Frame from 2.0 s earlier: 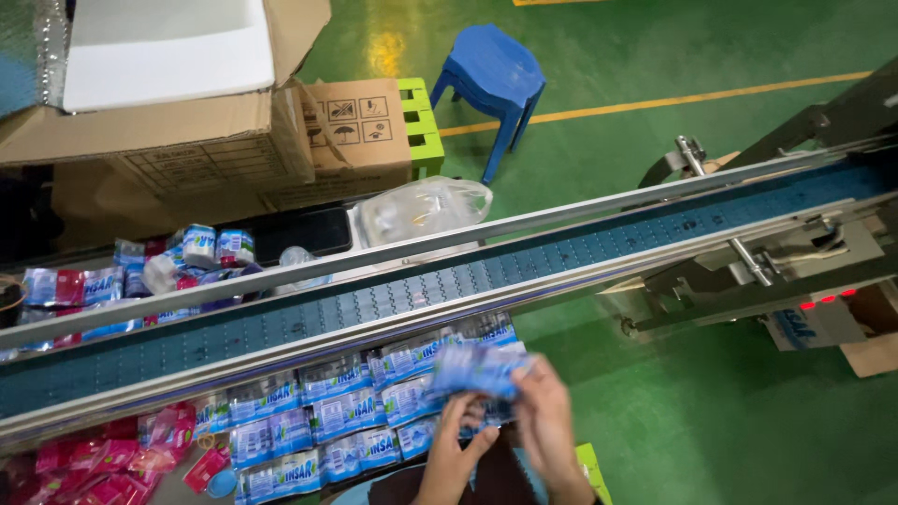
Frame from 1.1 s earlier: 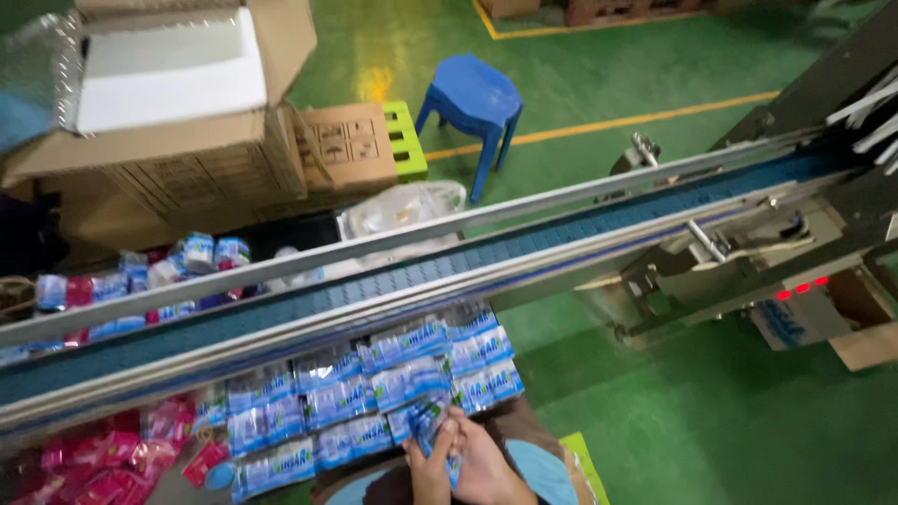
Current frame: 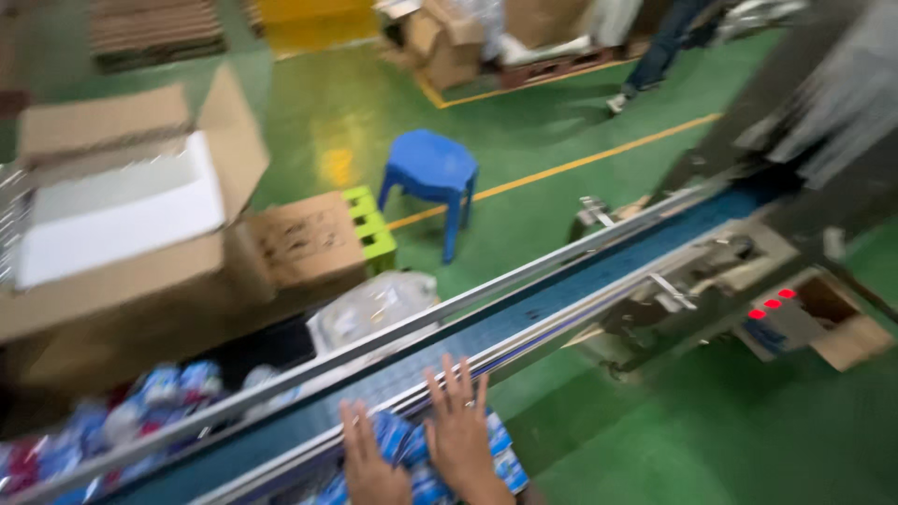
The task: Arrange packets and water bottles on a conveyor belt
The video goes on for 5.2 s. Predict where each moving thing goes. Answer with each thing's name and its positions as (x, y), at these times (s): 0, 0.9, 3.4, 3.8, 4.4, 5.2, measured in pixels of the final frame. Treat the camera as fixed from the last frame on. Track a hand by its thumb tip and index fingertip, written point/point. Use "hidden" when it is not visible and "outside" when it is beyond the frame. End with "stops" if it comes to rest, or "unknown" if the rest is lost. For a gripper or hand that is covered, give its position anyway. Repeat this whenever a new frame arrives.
stack of blue label sleeves: (397, 439) (389, 501) outside outside outside outside
left hand: (388, 450)/(360, 406) (379, 470)/(395, 448) outside/(470, 479) outside/(482, 484) outside/(475, 496) (413, 470)/(408, 486)
right hand: (426, 421)/(425, 371) (417, 463)/(403, 437) outside outside/(446, 504) (451, 494)/(432, 474) (446, 455)/(438, 449)

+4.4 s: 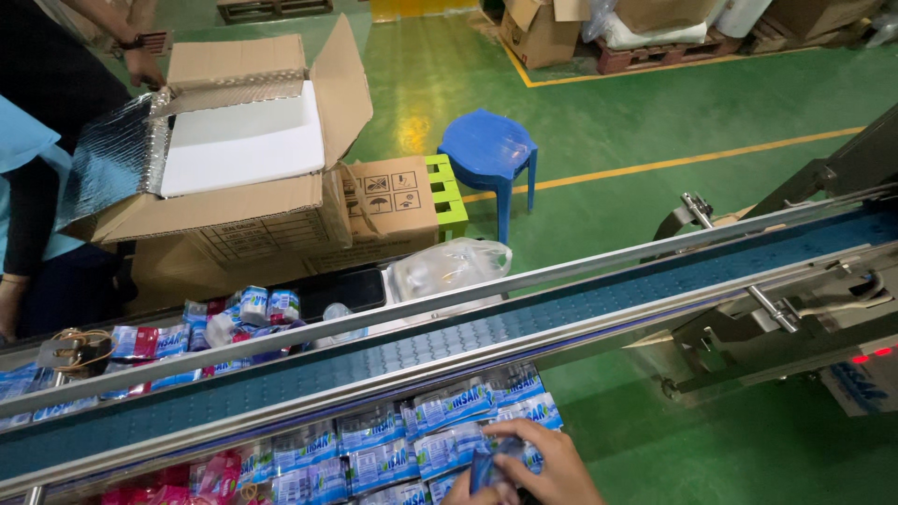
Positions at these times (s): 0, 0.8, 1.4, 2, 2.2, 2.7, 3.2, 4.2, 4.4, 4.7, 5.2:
stack of blue label sleeves: (487, 470) (469, 462) (470, 465) (466, 452) (469, 452) (469, 453) (466, 453) (469, 436) (473, 442) (457, 451) (455, 454)
blue bottle label sleeve: hidden (490, 430) (506, 415) (511, 397) (510, 398) (514, 399) (517, 398) (504, 391) (505, 396) (503, 414) (491, 431)
left hand: (511, 483)/(517, 467) (465, 426)/(455, 441) (471, 423)/(494, 420) (474, 430)/(462, 432) (477, 429)/(467, 428) (461, 421)/(436, 439) (448, 433)/(440, 434) (460, 443)/(459, 427) (462, 446)/(460, 434) (438, 429)/(424, 447) (450, 437)/(448, 424)
right hand: (500, 455)/(485, 433) (503, 418)/(495, 411) (530, 419)/(521, 415) (488, 432)/(508, 386) (496, 426)/(510, 390) (507, 421)/(515, 392) (510, 418)/(516, 392) (503, 409)/(504, 385) (509, 412)/(511, 390) (510, 427)/(507, 399) (491, 430)/(483, 423)

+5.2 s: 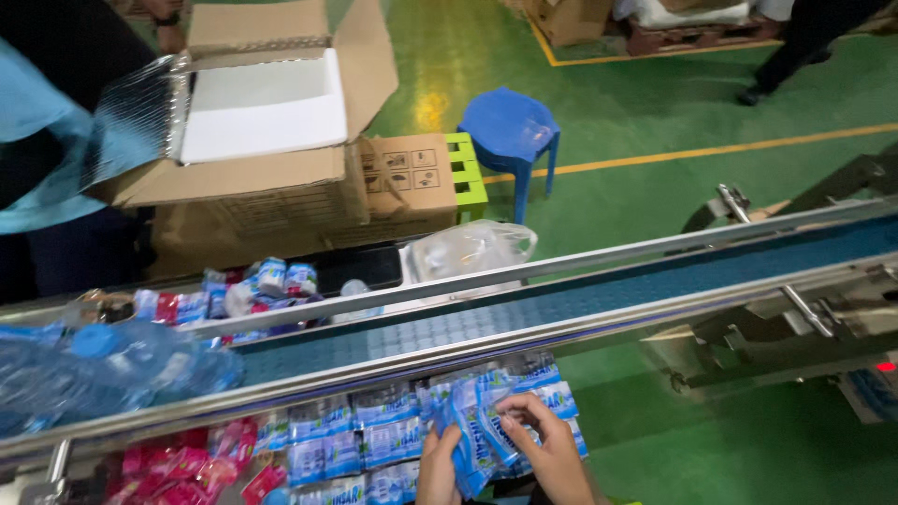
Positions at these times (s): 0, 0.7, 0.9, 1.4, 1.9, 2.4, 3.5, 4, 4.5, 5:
stack of blue label sleeves: (464, 438) (469, 441) (468, 445) (457, 441) (447, 469) (448, 454) (444, 445) (451, 429) (453, 415) (456, 414)
blue bottle label sleeve: (502, 418) (550, 343) (545, 340) (543, 348) (249, 369) (311, 313) (555, 293) stops
blue bottle label sleeve: hidden hidden hidden hidden hidden hidden (470, 393) (488, 408) (486, 401) (486, 400)
left hand: (460, 421)/(458, 407) (456, 422)/(474, 410) (454, 426)/(456, 420) (445, 424)/(461, 412) (435, 424)/(434, 413) (432, 439)/(424, 440) (440, 428)/(440, 430) (457, 404)/(451, 423) (468, 401)/(447, 421) (471, 404)/(468, 415)
right hand: (505, 418)/(496, 411) (514, 383)/(523, 344) (511, 378)/(512, 335) (510, 387)/(507, 344) (342, 378)/(308, 348) (320, 322)/(311, 285) (484, 408)/(490, 373) (498, 400)/(494, 410) (502, 393)/(495, 396) (500, 390)/(494, 393)

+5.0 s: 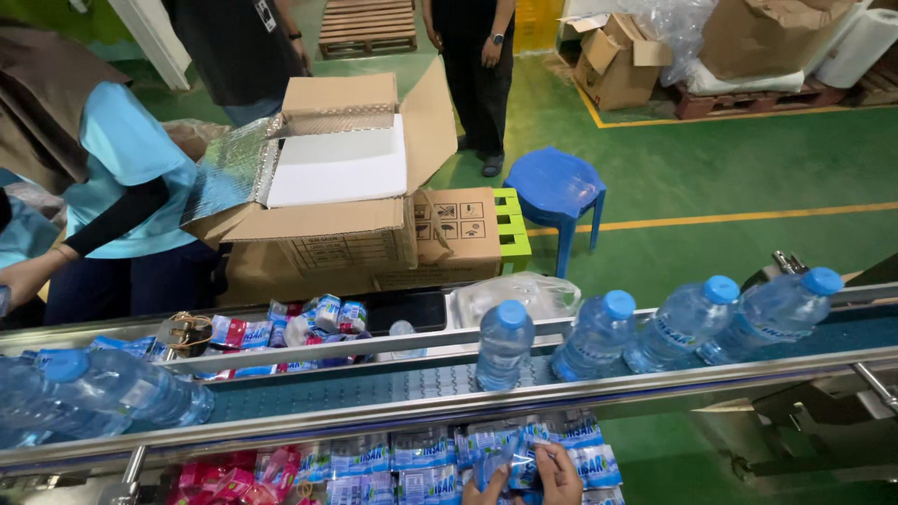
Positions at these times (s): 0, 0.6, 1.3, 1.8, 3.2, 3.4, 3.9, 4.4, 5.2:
stack of blue label sleeves: (491, 470) (500, 475) (467, 477) (474, 485) (474, 484) (472, 488) (476, 488) (483, 482) (495, 497)
blue bottle label sleeve: (523, 457) (537, 451) (542, 465) (523, 483) (311, 394) (359, 366) (441, 363) (774, 322) (774, 322)
left hand: (507, 460)/(503, 473) (519, 462)/(504, 466) (478, 457)/(486, 449) (500, 475)/(498, 443) (463, 477)/(479, 455) (461, 477)/(473, 454) (469, 466)/(483, 463) (479, 456)/(440, 502) (500, 472)/(511, 463)
right hand: (539, 448)/(532, 451) (554, 450)/(547, 439) (509, 483)/(539, 442) (507, 496)/(512, 451) (385, 360)/(382, 348) (387, 338)/(394, 324) (449, 365)/(495, 302) (502, 386)/(551, 346) (503, 372)/(492, 348)

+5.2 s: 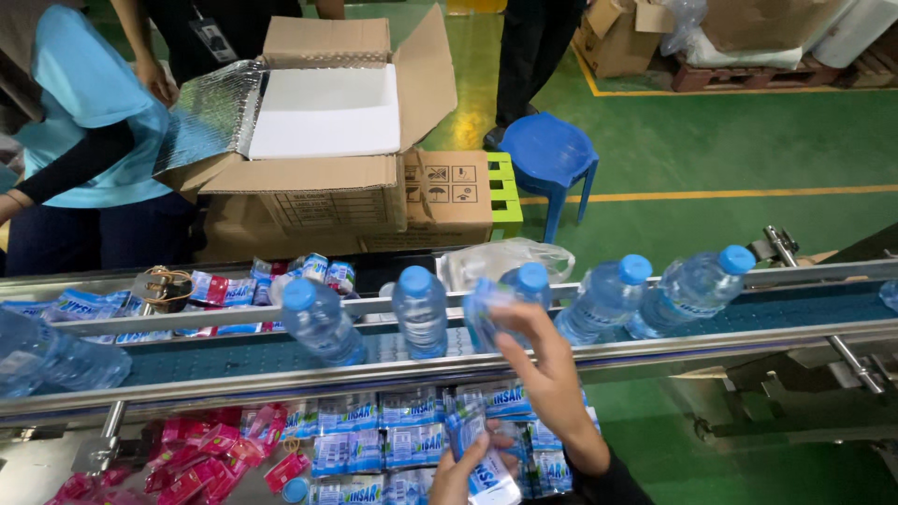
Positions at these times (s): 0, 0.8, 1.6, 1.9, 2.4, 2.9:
stack of blue label sleeves: (480, 456) (486, 456) (468, 450) (484, 450) (452, 459) (429, 468)
blue bottle label sleeve: (490, 311) (509, 316) (605, 308) stops
blue bottle label sleeve: hidden hidden (498, 420) (513, 432) (507, 418) (485, 446)
left hand: (486, 433)/(497, 425) (484, 434)/(442, 464) (474, 425)/(452, 448) (499, 435)/(505, 443) (452, 437)/(479, 450) (431, 443)/(463, 454)
right hand: (499, 336)/(488, 312) (489, 321)/(542, 263) (523, 419)/(516, 415) (533, 431)/(523, 427) (486, 462)/(519, 405) (476, 477)/(478, 423)

